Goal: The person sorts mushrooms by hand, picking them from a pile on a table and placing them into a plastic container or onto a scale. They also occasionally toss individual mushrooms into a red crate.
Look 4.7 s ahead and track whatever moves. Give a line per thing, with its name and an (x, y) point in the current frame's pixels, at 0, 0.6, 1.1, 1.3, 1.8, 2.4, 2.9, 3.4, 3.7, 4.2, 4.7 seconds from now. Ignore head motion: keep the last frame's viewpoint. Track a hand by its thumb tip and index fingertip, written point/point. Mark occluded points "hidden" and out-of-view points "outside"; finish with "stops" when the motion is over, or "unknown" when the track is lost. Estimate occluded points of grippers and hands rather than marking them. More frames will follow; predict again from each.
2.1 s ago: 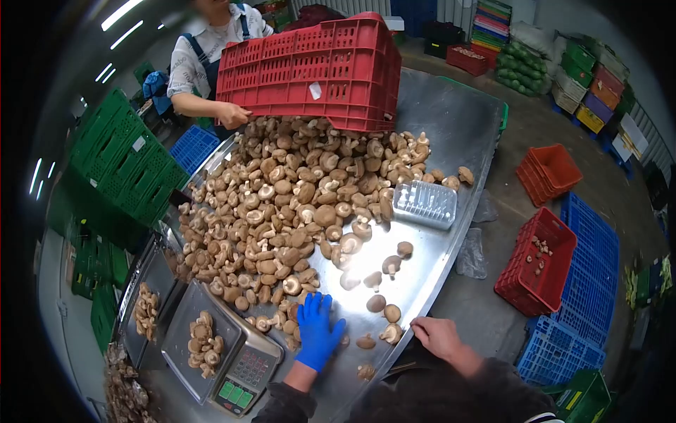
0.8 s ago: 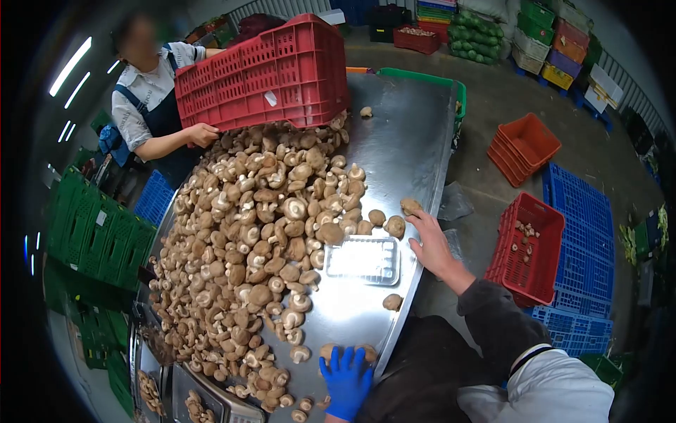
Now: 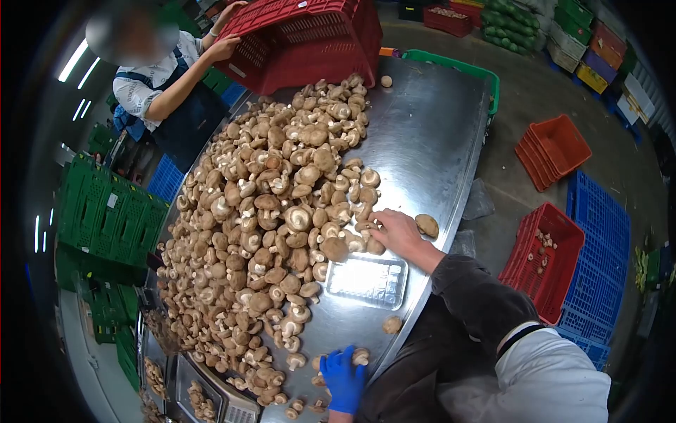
stack of clear plastic trays: (367, 280) (364, 280) (364, 313) stops
large brown mushroom: (427, 225) (427, 225) (422, 224) (400, 226) hidden hidden hidden hidden hidden hidden hidden
brown mushroom with white stem: hidden hidden hidden hidden hidden hidden (374, 244) (420, 200) (358, 261) (254, 293) hidden
left hand: (366, 364)/(353, 348) (338, 333)/(310, 313) (341, 318)/(313, 298) (370, 297)/(355, 273) (342, 276)/(318, 247) (283, 312)/(240, 310) (267, 368)/(250, 362) (286, 324)/(268, 309) (329, 310)/(316, 288) (288, 323)/(255, 305) (269, 364)/(233, 364)
right hand: (376, 231)/(374, 220) (364, 286)/(364, 262) (426, 253)/(421, 213) (400, 256)/(394, 214) (332, 229)/(341, 199) (245, 301)/(240, 274) (274, 322)/(265, 315) (427, 202)/(426, 186) (369, 263)/(374, 247) (264, 311)/(275, 277) (241, 339)/(239, 325)

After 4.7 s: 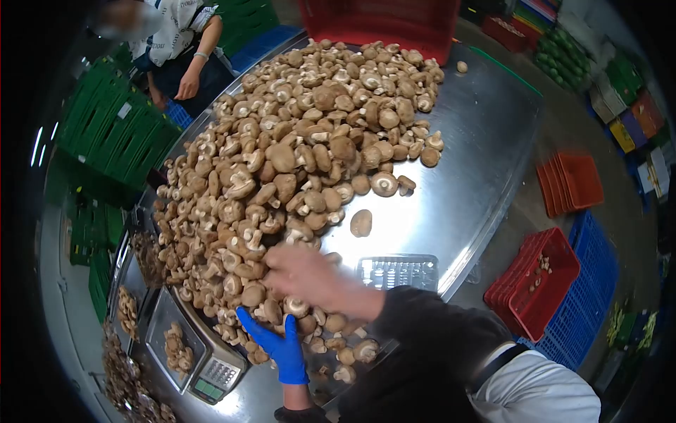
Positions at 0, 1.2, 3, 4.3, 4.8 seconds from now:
stack of clear plastic trays: (398, 276) (422, 233) (428, 231) stops
left hand: (288, 317)/(242, 310) (294, 335)/(254, 322) unknown
right hand: (272, 280)/(271, 261) (407, 250)/(422, 214) unknown

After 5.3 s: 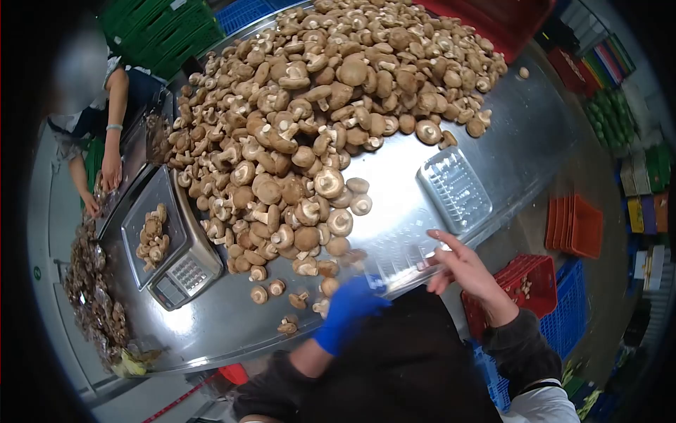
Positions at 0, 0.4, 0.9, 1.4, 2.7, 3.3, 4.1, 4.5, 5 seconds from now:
clear plastic tray: (401, 264) (391, 250) (325, 203) (339, 215) (347, 227) (347, 227) (347, 227) (350, 230) (303, 245)
left hand: (367, 286)/(376, 279) (389, 281)/(395, 273) (304, 230)/(308, 224) (310, 235)/(309, 226) (313, 249)/(307, 221) (325, 258)/(314, 235) (349, 245)/(350, 230) (316, 255)/(313, 242) (269, 273)/(269, 258)
right hand: (442, 242)/(426, 238) (419, 226)/(410, 214) (353, 195)/(348, 179) (372, 206)/(366, 189) (385, 236)/(383, 224) (391, 234)/(386, 217) (381, 233)/(381, 212) (392, 219)/(388, 201) (352, 228)/(343, 205)

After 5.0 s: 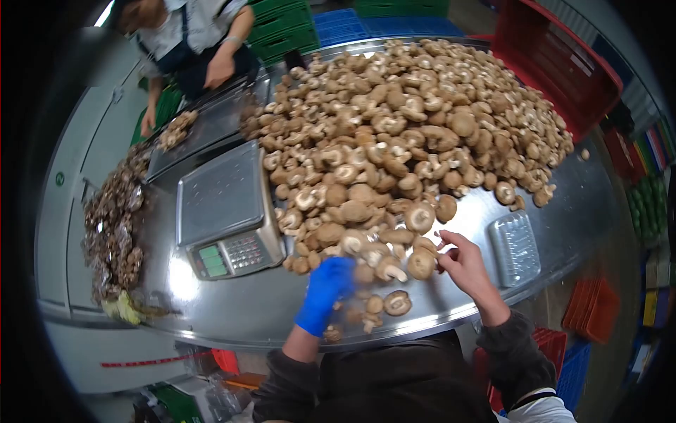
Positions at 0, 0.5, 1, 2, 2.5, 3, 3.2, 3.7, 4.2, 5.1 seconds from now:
clear plastic tray: (391, 260) (229, 211) (224, 202) stops
small brown mushroom: hidden hidden (257, 274) (257, 284) (277, 292) hidden hidden hidden hidden hidden
left hand: (346, 277)/(349, 264) (205, 235)/(208, 228) (236, 273)/(230, 254) (269, 291)/(255, 270) (289, 301)/(275, 279) (328, 341)/(322, 303) (344, 334)/(340, 296) (359, 276)/(346, 250) (377, 289)/(380, 270) (381, 316)/(387, 295)
right hand: (438, 257)/(435, 236) (264, 208)/(263, 189) (320, 225)/(314, 199) (226, 223)/(218, 197) (237, 223)/(230, 196) (423, 305)/(439, 281) (377, 312)/(396, 286) (359, 252)/(387, 234) (498, 251)/(524, 230) (509, 267)/(539, 243)

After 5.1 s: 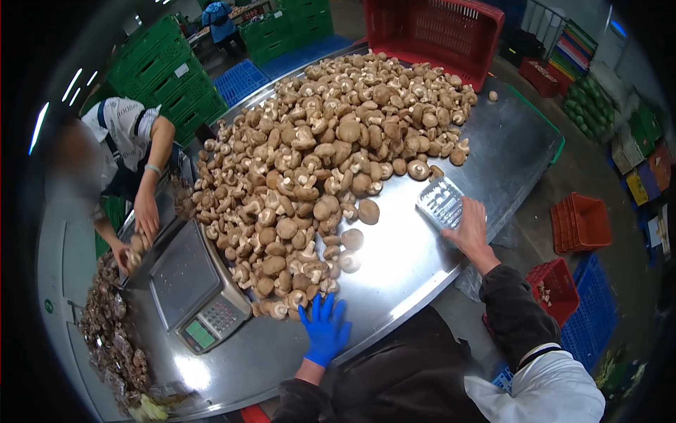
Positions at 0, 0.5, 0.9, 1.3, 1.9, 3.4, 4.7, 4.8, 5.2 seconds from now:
clear plastic tray: hidden (358, 341) (341, 342) (300, 289) (300, 297) (160, 277) stops
pale stemmed mushroom: hidden hidden hidden hidden hidden hidden (175, 287) (174, 288) (241, 319)
left hand: (348, 323)/(343, 304) (330, 342)/(336, 337) (326, 367)/(331, 361) (288, 305)/(290, 300) (294, 319)/(293, 312) (167, 274)/(157, 261) (184, 294)/(161, 284) (183, 294)/(161, 285) (250, 325)/(232, 307)
right hand: (447, 231)/(465, 196) (381, 319)/(360, 335) (377, 332)/(370, 316) (338, 283)/(334, 277) (344, 288)/(340, 280) (202, 269)/(195, 255) (221, 264)/(212, 248) (222, 267)/(212, 254) (248, 315)/(242, 302)

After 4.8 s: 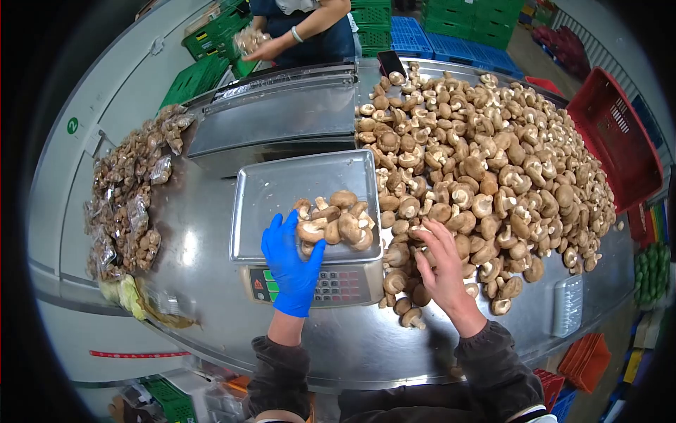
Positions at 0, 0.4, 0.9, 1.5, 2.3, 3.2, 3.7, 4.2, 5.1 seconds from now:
clear plastic tray: hidden hidden hidden hidden hidden (516, 352) (503, 266) (506, 293) (350, 236)
pale stemmed mushroom: (311, 231) (394, 322) (438, 345) hidden hidden hidden hidden hidden hidden
left hand: (317, 244)/(291, 215) (399, 332)/(394, 304) (443, 358)/(440, 325) (478, 318)/(488, 288) (501, 329)/(509, 299) (490, 364)/(496, 355) (484, 280)/(488, 274) (481, 298)/(482, 292) (317, 253)/(316, 236)
right hand: (421, 255)/(422, 232) (415, 325)/(412, 305) (454, 367)/(462, 348) (554, 315)/(579, 298) (559, 338)/(581, 316) (534, 348)/(532, 332) (524, 275)/(522, 262) (532, 302)/(532, 286) (397, 248)/(401, 223)

